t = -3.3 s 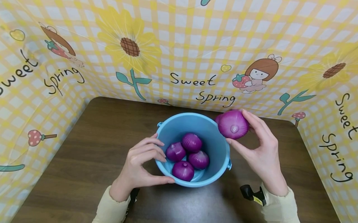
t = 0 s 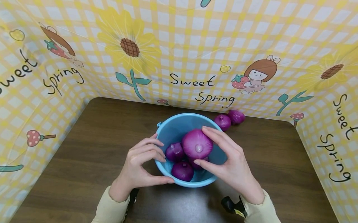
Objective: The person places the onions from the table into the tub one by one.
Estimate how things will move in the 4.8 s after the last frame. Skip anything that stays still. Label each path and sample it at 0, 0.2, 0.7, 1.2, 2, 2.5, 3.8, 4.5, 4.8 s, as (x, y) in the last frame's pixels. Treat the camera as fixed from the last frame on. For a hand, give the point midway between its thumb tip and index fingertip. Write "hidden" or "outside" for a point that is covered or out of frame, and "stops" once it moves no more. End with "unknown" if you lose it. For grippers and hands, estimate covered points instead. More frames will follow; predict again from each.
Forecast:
purple onion: (197, 144) (195, 146) (190, 150) (181, 161) stops
right hand: (193, 146) (190, 148) (185, 153) (184, 153) (191, 148) (199, 144) (224, 129) (231, 123) (232, 120)

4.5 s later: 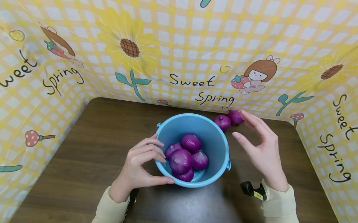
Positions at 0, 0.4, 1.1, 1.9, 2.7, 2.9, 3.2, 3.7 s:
right hand: (231, 123) (232, 120) (230, 117) (225, 115) (219, 119) (218, 119) stops

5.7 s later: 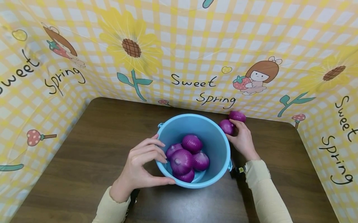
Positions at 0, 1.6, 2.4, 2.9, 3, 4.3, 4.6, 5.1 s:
purple onion: (226, 128) (230, 123) (232, 120) (233, 118) (233, 118) (233, 119) stops
right hand: (221, 127) (224, 122) (226, 120) (227, 118) (227, 118) (228, 120) (227, 121) (226, 124)

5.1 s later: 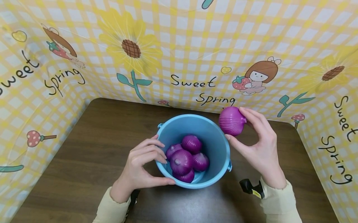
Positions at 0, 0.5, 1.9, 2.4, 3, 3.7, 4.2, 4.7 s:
purple onion: (232, 121) (231, 124) (220, 137) (215, 142) (211, 146) (198, 170) stops
right hand: (226, 124) (225, 126) (214, 137) (209, 142) (204, 147) (204, 147) (208, 145) (212, 141)

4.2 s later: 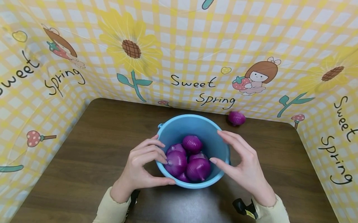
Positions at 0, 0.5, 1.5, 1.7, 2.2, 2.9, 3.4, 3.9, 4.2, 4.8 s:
right hand: (208, 145) (212, 141) (230, 133) (231, 131) (236, 128) (238, 121) (237, 117) stops

